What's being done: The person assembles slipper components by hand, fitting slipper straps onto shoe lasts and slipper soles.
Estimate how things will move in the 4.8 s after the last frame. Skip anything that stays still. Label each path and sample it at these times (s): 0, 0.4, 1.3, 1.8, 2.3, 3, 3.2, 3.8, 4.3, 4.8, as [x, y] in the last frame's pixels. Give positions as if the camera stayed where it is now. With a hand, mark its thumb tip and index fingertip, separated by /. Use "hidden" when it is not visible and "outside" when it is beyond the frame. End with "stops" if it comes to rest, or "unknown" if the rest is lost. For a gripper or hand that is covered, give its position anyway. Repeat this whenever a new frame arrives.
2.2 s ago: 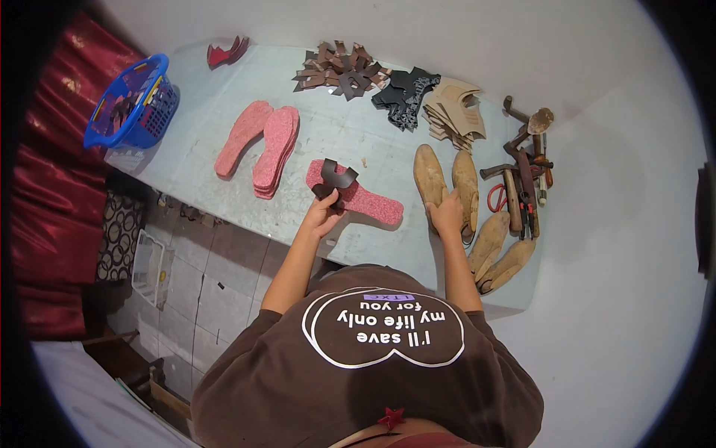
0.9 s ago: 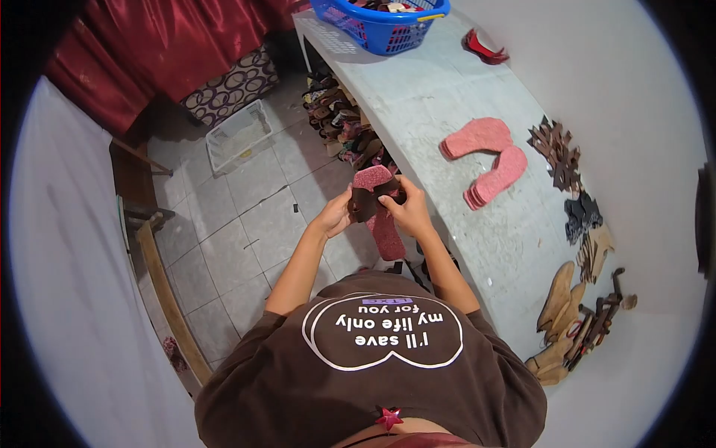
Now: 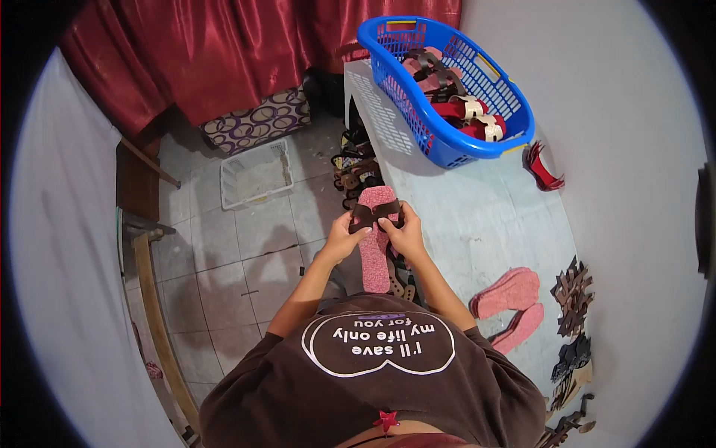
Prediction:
pink slipper with dark brown strap: [375, 237] [342, 160] [427, 41] [425, 72] [417, 88] [406, 101] [404, 103] [409, 97] [410, 91] [404, 72]
left hand: [370, 230]/[366, 214] [329, 131]/[329, 113] [415, 4]/[420, 1] [426, 38]/[427, 39] [415, 59]/[431, 40] [409, 79]/[440, 66] [408, 80]/[441, 67] [407, 74]/[442, 60] [408, 70]/[443, 52] [413, 47]/[440, 42]
right hand: [382, 218]/[387, 209] [344, 126]/[352, 118] [426, 9]/[434, 9] [431, 41]/[443, 42] [429, 62]/[443, 60] [417, 85]/[438, 78] [419, 89]/[442, 76] [418, 78]/[442, 64] [414, 57]/[434, 50] [437, 63]/[450, 59]

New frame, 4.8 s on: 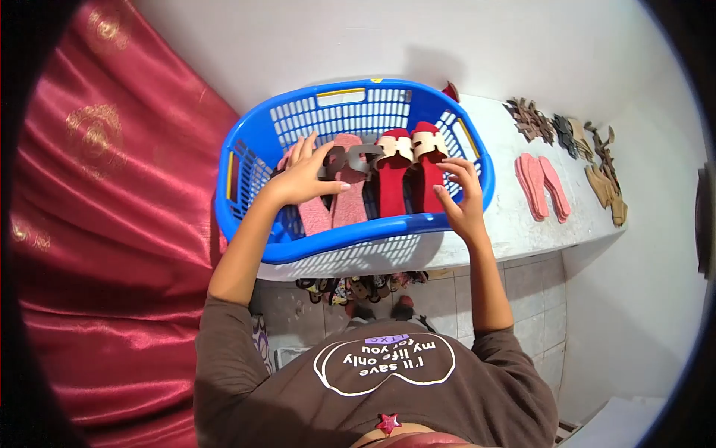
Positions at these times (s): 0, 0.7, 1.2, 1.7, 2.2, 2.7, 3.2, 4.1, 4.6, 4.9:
pink slipper with dark brown strap: [310, 206] [307, 176] [307, 176] [307, 176] [307, 176] [307, 176] [307, 176] [307, 176] hidden hidden
pink slipper sole: [555, 186] [555, 186] [555, 186] [555, 186] [555, 185] [556, 184] [574, 181] [596, 188] [587, 190] [588, 190]
left hand: [343, 192]/[329, 143] [516, 319]/[516, 286] [566, 320]/[562, 299] [568, 241]/[569, 233] [572, 214]/[572, 203] [573, 208]/[571, 201] [591, 173]/[587, 171] [604, 207]/[603, 201] [595, 210]/[588, 201] [594, 210]/[589, 201]
right hand: [437, 187]/[441, 167] [559, 302]/[560, 296] [573, 335]/[572, 332] [597, 267]/[598, 262] [601, 258]/[600, 255] [611, 247]/[609, 244] [609, 223]/[607, 219] [602, 206]/[598, 201] [607, 195]/[608, 182] [605, 193]/[608, 178]

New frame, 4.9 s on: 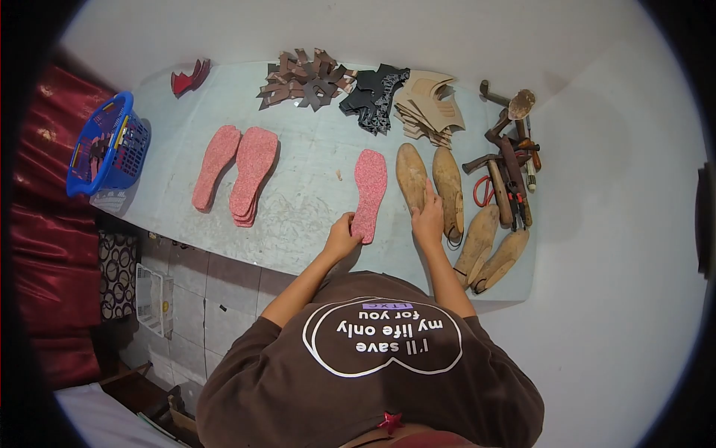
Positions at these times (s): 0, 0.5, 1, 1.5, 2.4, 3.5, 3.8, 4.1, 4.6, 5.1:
pink slipper sole: [369, 193] [369, 195] [367, 197] [366, 197] hidden [351, 177] [352, 177] [358, 173] [369, 165] [381, 156]
wooden shoe last: [449, 190] [449, 190] [448, 188] [429, 177] [366, 193] [365, 194] [365, 195] [365, 195] [373, 187] [364, 180]
left hand: [360, 234]/[354, 213] [359, 239]/[354, 219] [358, 242]/[351, 225] [346, 238]/[346, 215] unknown
right hand: [416, 210]/[431, 179] [448, 198]/[468, 187] [444, 207]/[462, 187] [425, 194]/[436, 182] [353, 206]/[383, 190] [358, 213]/[367, 216] [365, 216]/[364, 224] [362, 220]/[367, 220] [365, 244]/[375, 233] [387, 215]/[391, 214]

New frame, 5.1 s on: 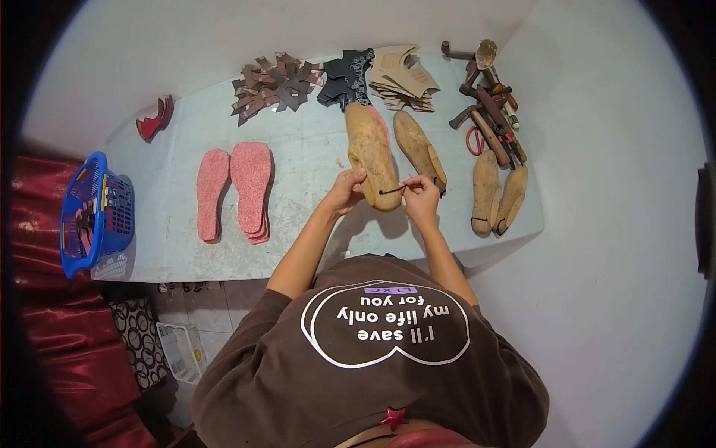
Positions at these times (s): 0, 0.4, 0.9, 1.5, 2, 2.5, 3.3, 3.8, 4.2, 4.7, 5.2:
pink slipper sole: [381, 130] [378, 131] [340, 137] [325, 135] [332, 134] [345, 147] [354, 159] [359, 166] hidden hidden hidden
wooden shoe last: [371, 157] [367, 156] [364, 158] [355, 164] [360, 163] [375, 173] [384, 185] [382, 183] [376, 186] hidden hidden
dark brown slipper strap: [291, 92] [291, 92] [291, 92] [291, 92] [291, 92] [291, 92] [291, 92] [291, 92] [291, 92] [287, 91] [269, 82]
left hand: [362, 166]/[375, 168] [373, 180]/[373, 170] [332, 156]/[361, 159] [321, 144]/[361, 135] [329, 141]/[359, 136] [362, 149]/[360, 143] [373, 162]/[353, 153] [327, 168]/[311, 156] [304, 171]/[298, 154] stops
right hand: [402, 184]/[405, 182] [402, 189]/[400, 178] [373, 202]/[385, 164] [366, 204]/[380, 167] [370, 213]/[380, 176] [388, 219]/[393, 185] [392, 217]/[398, 186] [381, 194]/[395, 175] [313, 145]/[321, 124] [286, 95]/[297, 82] [277, 80]/[283, 78]

